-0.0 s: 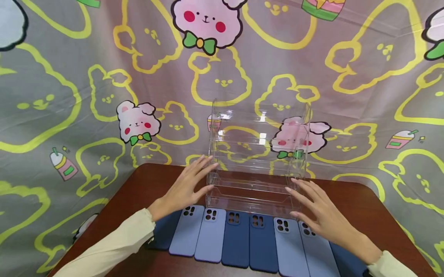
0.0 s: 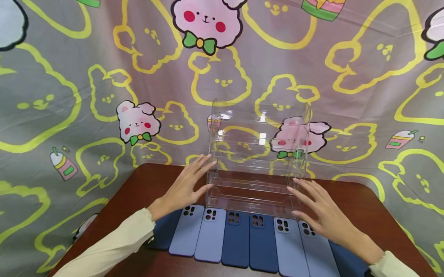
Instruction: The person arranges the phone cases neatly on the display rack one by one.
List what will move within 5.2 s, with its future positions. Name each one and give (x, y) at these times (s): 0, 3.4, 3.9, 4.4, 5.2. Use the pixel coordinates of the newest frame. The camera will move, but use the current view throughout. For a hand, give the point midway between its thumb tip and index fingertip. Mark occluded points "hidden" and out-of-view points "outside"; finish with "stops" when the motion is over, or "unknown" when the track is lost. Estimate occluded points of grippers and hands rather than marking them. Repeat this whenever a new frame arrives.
dark blue phone case: (349, 260) hidden hidden (359, 233) (333, 182)
left hand: (213, 176) (209, 167) stops

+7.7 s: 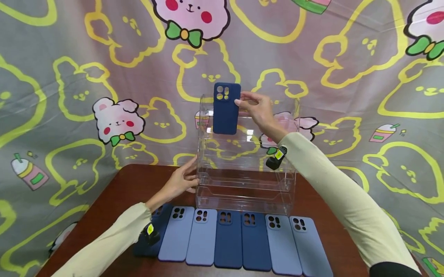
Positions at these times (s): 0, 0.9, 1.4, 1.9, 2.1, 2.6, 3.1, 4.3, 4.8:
dark blue phone case: (226, 109) (220, 114) stops
light blue phone case: (310, 246) (310, 246) (310, 246) (310, 246) (310, 246) (310, 246) (310, 246) (312, 247) (315, 238)
right hand: (237, 97) (229, 111) (232, 116) (244, 122) (251, 124) (266, 133) (283, 160) (308, 227) (311, 223)

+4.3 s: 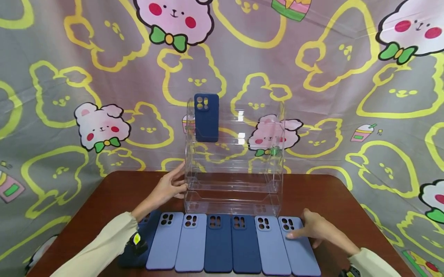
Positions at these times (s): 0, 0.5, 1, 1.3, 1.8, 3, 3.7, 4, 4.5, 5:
light blue phone case: (299, 245) (302, 236) (301, 237) (305, 234) hidden (308, 196) (309, 161) (303, 147) (288, 130) (276, 112)

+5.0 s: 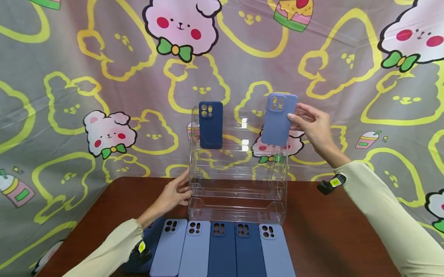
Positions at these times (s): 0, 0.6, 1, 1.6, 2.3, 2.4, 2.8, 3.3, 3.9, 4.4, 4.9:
light blue phone case: (279, 119) (262, 120) (261, 126) stops
light blue phone case: (277, 252) (277, 252) (277, 252) (277, 252) (277, 252) (277, 252) (277, 252) (277, 252) (277, 252) (277, 253) (287, 257)
right hand: (291, 110) (274, 110) (272, 116) (271, 119) (276, 126) (276, 128) (280, 140) (285, 167) (281, 216) (268, 240) (281, 245)

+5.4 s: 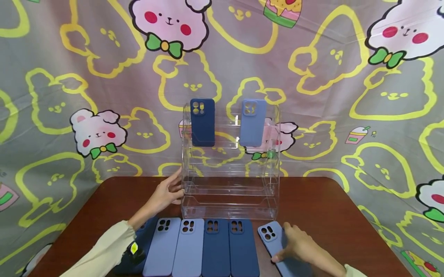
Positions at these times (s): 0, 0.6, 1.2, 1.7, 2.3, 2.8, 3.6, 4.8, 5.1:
light blue phone case: (282, 251) (284, 250) (282, 246) (276, 227) (264, 199) (253, 173) (238, 153) (213, 141) (208, 143)
left hand: (182, 179) (182, 179) (183, 179) (182, 180) (182, 179) (182, 174) (182, 167) stops
right hand: (278, 243) (284, 240) (283, 231) (282, 214) (273, 189) (264, 165) (250, 147) (223, 136) (218, 138)

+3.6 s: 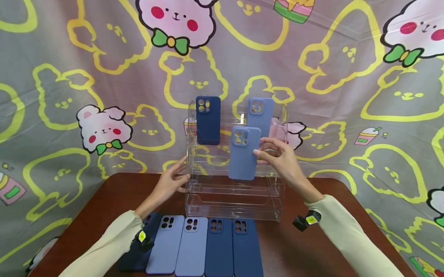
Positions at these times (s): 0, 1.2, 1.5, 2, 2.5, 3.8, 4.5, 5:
light blue phone case: (244, 153) (219, 140) (214, 142) (210, 144) stops
right hand: (256, 147) (228, 135) (224, 137) (219, 140) (218, 142) (235, 154) (246, 175) (244, 200)

